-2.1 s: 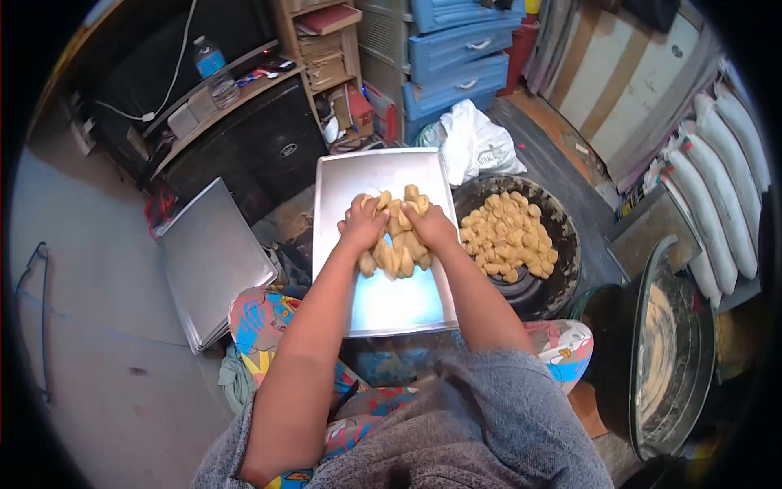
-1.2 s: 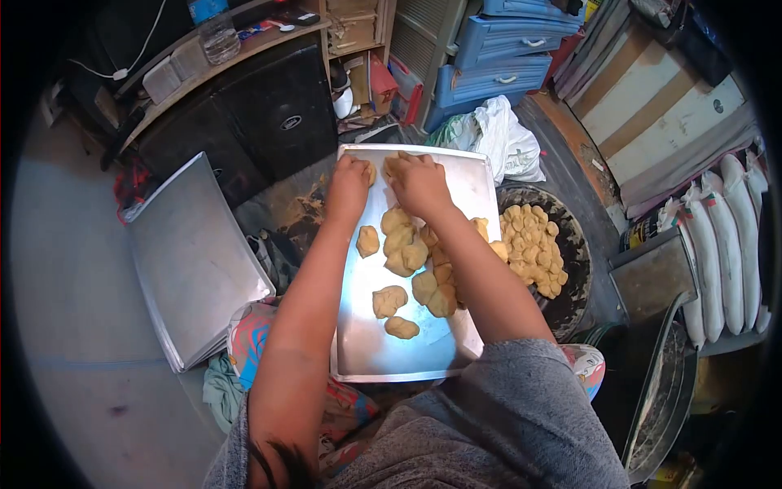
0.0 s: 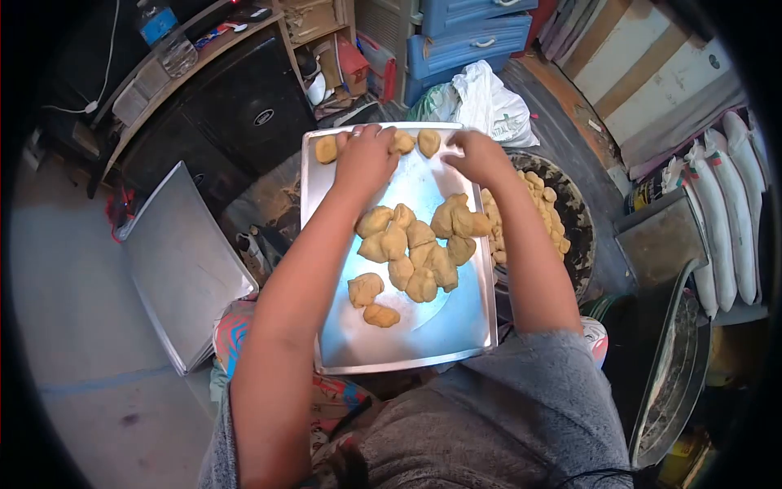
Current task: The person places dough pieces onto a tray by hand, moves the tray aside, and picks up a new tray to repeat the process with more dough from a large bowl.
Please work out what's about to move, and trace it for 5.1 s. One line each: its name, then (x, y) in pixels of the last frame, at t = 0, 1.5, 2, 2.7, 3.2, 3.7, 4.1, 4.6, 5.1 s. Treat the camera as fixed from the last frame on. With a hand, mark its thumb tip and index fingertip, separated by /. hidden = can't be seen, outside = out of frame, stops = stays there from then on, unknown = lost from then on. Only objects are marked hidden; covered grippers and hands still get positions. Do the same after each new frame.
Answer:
clump of dough pieces: (419, 247) (419, 247) (419, 247) (419, 247) (419, 247) (419, 247) (419, 247) (419, 247) (415, 269)
dough piece: hidden (347, 191) (325, 191) (334, 187) stops
dough piece: hidden (341, 232) (341, 232) (341, 232) (341, 232) (341, 232) (341, 232) (336, 227) (343, 258)
left hand: (396, 152)/(391, 134) (346, 171)/(358, 176) (334, 195)/(335, 170) (338, 154)/(331, 135) (339, 179)/(329, 171) (384, 156)/(381, 143) (413, 189)/(411, 167) (354, 207)/(347, 195) (351, 272)/(351, 259)
right hand: (443, 154)/(449, 140) (374, 186)/(368, 174) (367, 207)/(367, 182) (365, 168)/(362, 146) (399, 206)/(401, 180) (412, 167)/(415, 158) (444, 174)/(452, 163) (432, 147)/(425, 135) (393, 282)/(389, 243)

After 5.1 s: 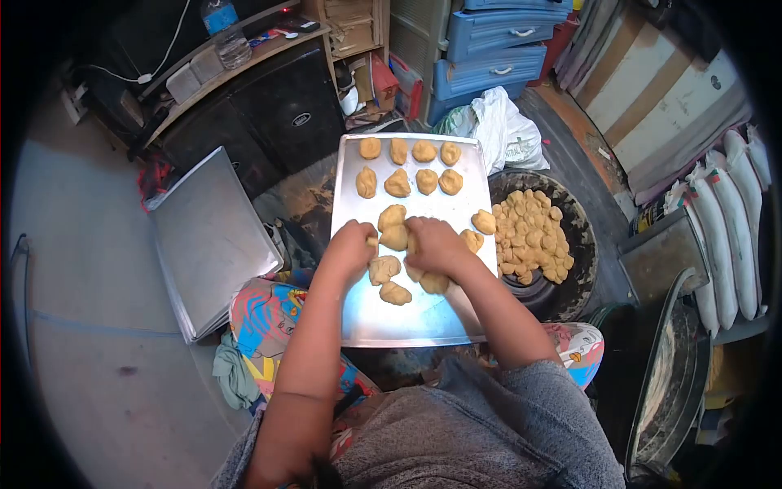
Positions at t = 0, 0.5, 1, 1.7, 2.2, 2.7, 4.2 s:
clump of dough pieces: (428, 259) (439, 277) stops
dough piece: (367, 238) (359, 212) stops
dough piece: hidden (447, 208) (438, 212) (426, 214) stops
dough piece: (393, 237) (393, 237) (393, 237) (370, 249) (371, 248) (373, 247) (359, 251)
dough piece: hidden hidden hidden (466, 254) (466, 254) (466, 254) (442, 264)
left hand: (373, 250)/(373, 240) (374, 215)/(370, 200) (392, 225)/(384, 208) (369, 251)/(360, 233) (401, 219)/(398, 200) (381, 213)/(372, 195) (403, 269)/(406, 249)
right hand: (409, 263)/(408, 230) (440, 212)/(452, 198) (429, 220)/(436, 209) (474, 245)/(473, 240) (450, 225)/(449, 203) (469, 236)/(478, 218) (441, 268)/(443, 254)

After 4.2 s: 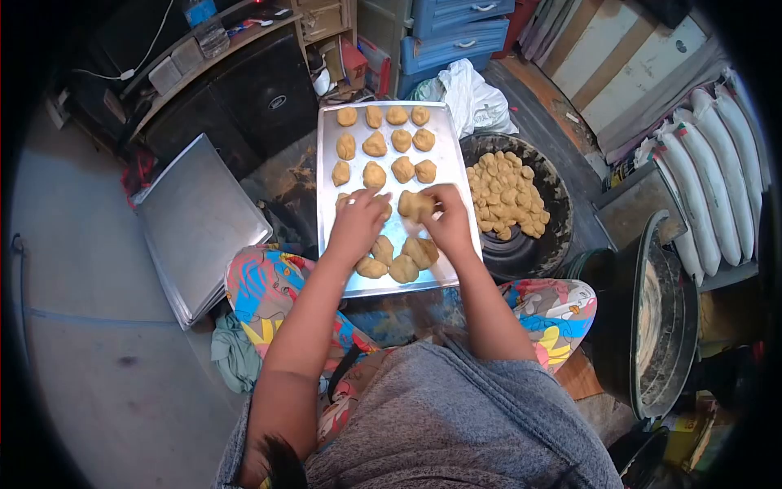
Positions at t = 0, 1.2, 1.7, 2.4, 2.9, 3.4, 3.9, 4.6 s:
dough piece: (363, 231) (363, 231) (363, 231) (363, 231) (357, 244) (353, 248) (352, 252) (351, 257)
dough piece: (382, 249) (382, 249) (382, 249) (382, 249) (382, 249) (409, 250) (405, 251) (412, 246)
dough piece: hidden hidden hidden (430, 255) (407, 266) (442, 238) stops
left hand: (387, 217)/(388, 198) (389, 213)/(387, 194) (385, 209)/(374, 203) (374, 283)/(362, 259) (385, 273)/(370, 262) (415, 261)/(404, 247) (358, 256)/(354, 242) (353, 267)/(350, 246)
right hand: (422, 211)/(423, 198) (430, 215)/(426, 197) (415, 220)/(410, 199) (421, 274)/(431, 243) (410, 281)/(405, 254) (435, 253)/(438, 235) (401, 265)/(391, 241) (385, 268)/(380, 263)

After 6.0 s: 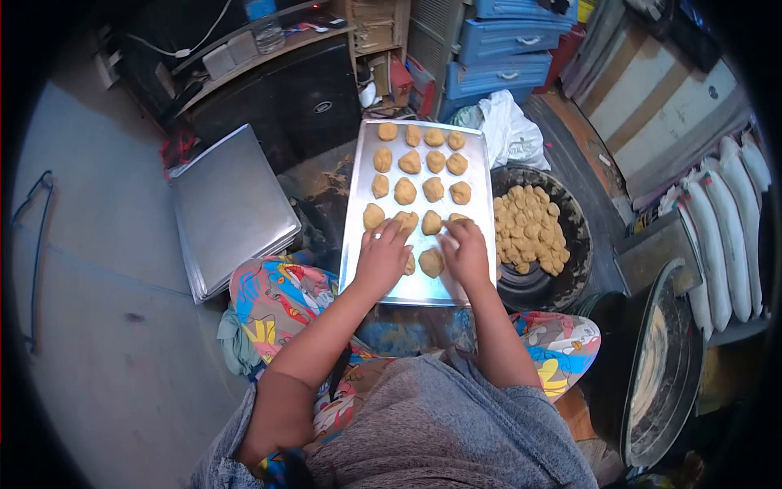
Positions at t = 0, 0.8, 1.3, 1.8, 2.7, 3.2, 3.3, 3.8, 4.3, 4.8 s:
metal baking tray: (233, 210) (233, 210) (225, 210) (229, 207) (281, 180) (419, 207) (418, 206) (405, 205) (423, 201) (418, 198)
left hand: (411, 250)/(408, 233) (347, 233)/(347, 209) (216, 259)/(215, 261) (204, 273)/(194, 280) (203, 262)/(203, 257) (349, 261)/(341, 253) (349, 263)/(343, 255) (347, 267)/(333, 248) (406, 200)/(384, 175) (404, 202)/(382, 177)
right hand: (442, 239)/(445, 226) (352, 231)/(350, 216) (285, 226)/(292, 231) (283, 238)/(290, 229) (361, 204)/(368, 186) (493, 282)/(503, 257) (495, 283)/(504, 258) (533, 248)/(546, 219) (420, 184)/(449, 164) unknown

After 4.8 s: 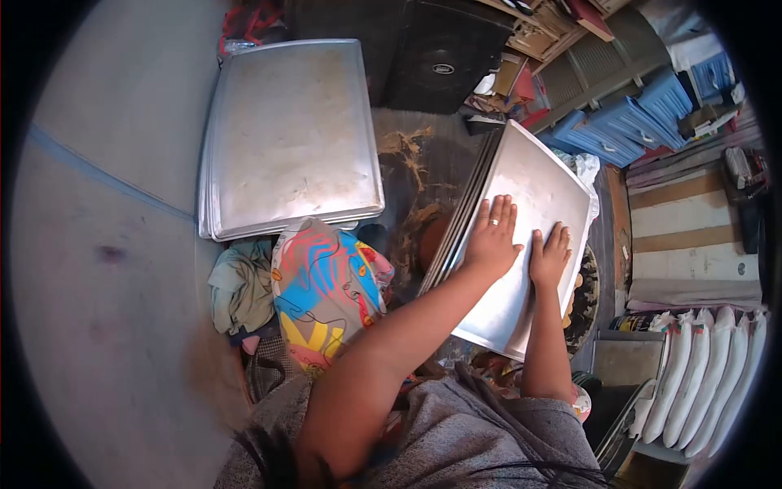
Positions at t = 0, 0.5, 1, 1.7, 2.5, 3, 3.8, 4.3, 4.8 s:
metal baking tray: (523, 238) (520, 242) (519, 243) (510, 250) stops
clump of dough pieces: hidden hidden hidden hidden (529, 288) (534, 287) (520, 303) (538, 296) (649, 305)
left hand: (522, 244)/(512, 205) (462, 197)/(463, 195) (471, 193)/(468, 197) (476, 196)/(471, 182) (542, 250)/(536, 247) (543, 278)/(523, 265) (539, 285)/(518, 279) (550, 291)/(534, 277) (656, 285)/(639, 249)

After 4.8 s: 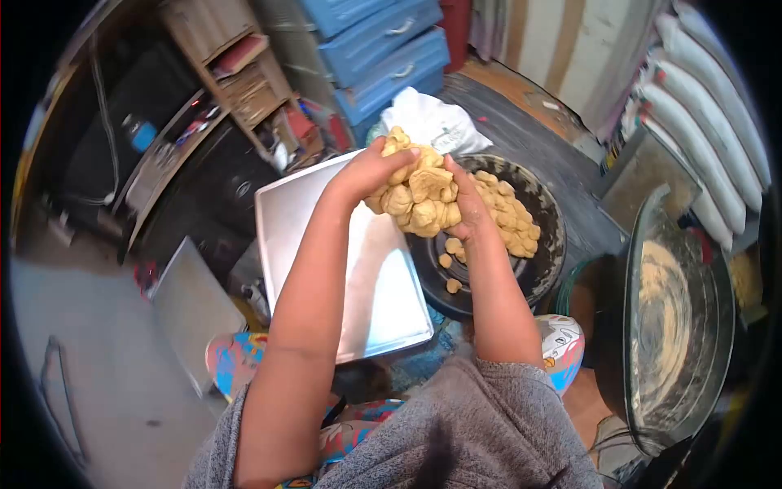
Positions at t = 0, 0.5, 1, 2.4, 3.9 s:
clump of dough pieces: (415, 187) (320, 264) (306, 269) stops
dough piece: hidden hidden (300, 170) (326, 183) (326, 183)
dough piece: hidden hidden hidden (317, 234) (347, 175)
left hand: (420, 151)/(392, 143) (304, 244)/(304, 239) (260, 199)/(252, 188) (306, 197)/(303, 183) (281, 230)/(276, 221)
right hand: (448, 155)/(417, 164) (348, 230)/(362, 215) (289, 187)/(291, 169) (325, 233)/(320, 229) (294, 221)/(300, 211)

